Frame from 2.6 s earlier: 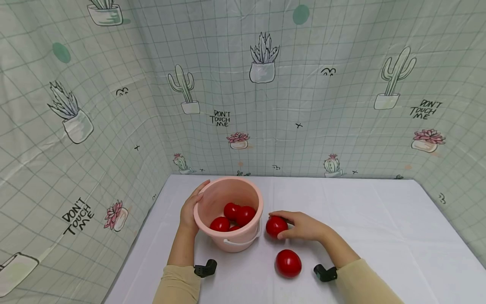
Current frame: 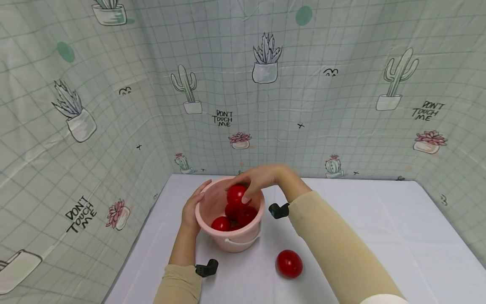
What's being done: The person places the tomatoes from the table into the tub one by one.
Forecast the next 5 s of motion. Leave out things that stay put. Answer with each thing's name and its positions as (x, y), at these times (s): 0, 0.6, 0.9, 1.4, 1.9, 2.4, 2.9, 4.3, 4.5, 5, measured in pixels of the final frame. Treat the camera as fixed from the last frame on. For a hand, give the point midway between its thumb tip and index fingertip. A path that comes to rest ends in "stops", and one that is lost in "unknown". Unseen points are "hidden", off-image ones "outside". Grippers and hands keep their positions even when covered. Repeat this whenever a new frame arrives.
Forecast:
red tomato: (238, 196) (233, 206) (233, 218) (240, 222) stops
red tomato: (289, 264) (289, 264) (289, 264) (289, 264) (289, 264) (289, 264) (289, 264) (290, 228) (289, 215) (275, 193)
right hand: (236, 195) (230, 207) (230, 207) (231, 204) (260, 195) (284, 244) (284, 258) (284, 225) (282, 212) (269, 192)

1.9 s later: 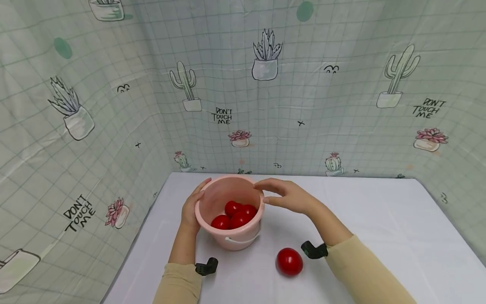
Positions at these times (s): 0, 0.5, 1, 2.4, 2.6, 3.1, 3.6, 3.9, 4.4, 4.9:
red tomato: (289, 262) (289, 262) (290, 262) (290, 227) (289, 213) (275, 192) (256, 188) (247, 190) (233, 199) (230, 203)
right hand: (260, 194) (284, 242) (284, 256) (284, 223) (282, 211) (269, 190) (251, 187) (242, 190) (228, 199) (225, 204)

